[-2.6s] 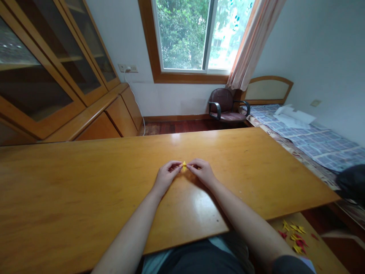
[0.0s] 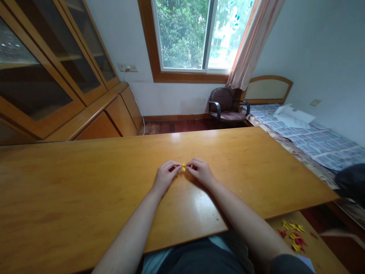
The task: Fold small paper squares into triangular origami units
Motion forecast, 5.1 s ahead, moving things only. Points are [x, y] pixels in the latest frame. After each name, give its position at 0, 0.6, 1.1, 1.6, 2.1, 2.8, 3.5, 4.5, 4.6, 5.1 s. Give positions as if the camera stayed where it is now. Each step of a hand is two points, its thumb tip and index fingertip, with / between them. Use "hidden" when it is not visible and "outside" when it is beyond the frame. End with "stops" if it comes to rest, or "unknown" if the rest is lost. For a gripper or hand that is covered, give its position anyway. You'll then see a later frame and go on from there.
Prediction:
yellow origami crane: [184, 167] [184, 167] [184, 166] [184, 167] [184, 168] [183, 168] [179, 162] [174, 159] [177, 161] [178, 161]
left hand: [181, 167]/[182, 167] [183, 168]/[183, 169] [182, 169]/[183, 169] [182, 169]/[183, 169] [182, 169]/[183, 169] [182, 169]/[182, 170] [177, 164]/[177, 163] [173, 161]/[172, 161] [175, 163]/[175, 163] [177, 163]/[177, 163]
right hand: [187, 167]/[185, 168] [185, 168]/[184, 168] [186, 167]/[185, 167] [186, 168]/[185, 169] [186, 168]/[185, 169] [186, 169]/[184, 169] [191, 163]/[188, 161] [188, 163]/[187, 164] stops

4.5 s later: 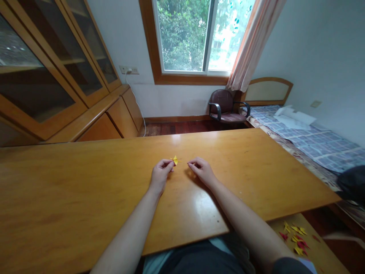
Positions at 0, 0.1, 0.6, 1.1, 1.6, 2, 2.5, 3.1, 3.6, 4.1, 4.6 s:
yellow origami crane: [175, 161] [178, 162] [179, 163] [180, 163] [182, 164] [196, 158] [230, 154] [237, 157] [235, 158] stops
left hand: [174, 163]/[173, 163] [176, 164]/[176, 164] [178, 165]/[177, 164] [179, 165]/[178, 165] [180, 166]/[179, 165] [178, 166]/[178, 165] [180, 168]/[181, 167] [180, 169]/[181, 169] [180, 168]/[181, 169] [185, 172]/[186, 162] [179, 192]/[180, 169]
right hand: [189, 165]/[188, 166] [189, 166]/[188, 167] [188, 166]/[188, 168] [188, 167]/[187, 168] [189, 166]/[188, 168] [204, 160]/[202, 162] [235, 157]/[236, 159] [240, 160]/[241, 163] [236, 160]/[239, 163] [210, 174]/[206, 166] [190, 193]/[187, 168]

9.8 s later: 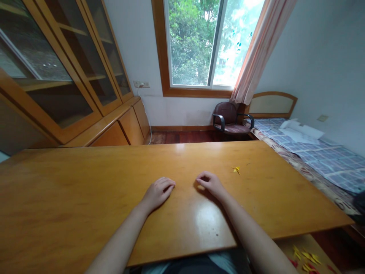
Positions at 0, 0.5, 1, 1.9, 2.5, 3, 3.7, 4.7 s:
right hand: [197, 180]/[197, 181] [204, 177]/[205, 176] [207, 177]/[209, 178] [207, 177]/[206, 174] [209, 177]/[210, 178] [203, 175]/[204, 178] stops

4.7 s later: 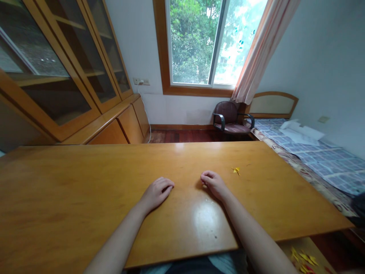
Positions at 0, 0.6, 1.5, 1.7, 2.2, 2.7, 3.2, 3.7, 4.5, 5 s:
yellow origami crane: [236, 170] [236, 170] [238, 170] [236, 169] [238, 171] [310, 216] [322, 268] hidden hidden hidden
left hand: [172, 187]/[175, 188] [172, 187]/[175, 188] [172, 185]/[174, 186] [170, 180]/[172, 183] stops
right hand: [201, 177]/[202, 179] [207, 170]/[205, 176] [233, 171]/[233, 169] [232, 171]/[232, 168] [235, 172]/[235, 171] [314, 211]/[313, 208] [321, 256]/[326, 266] outside outside outside

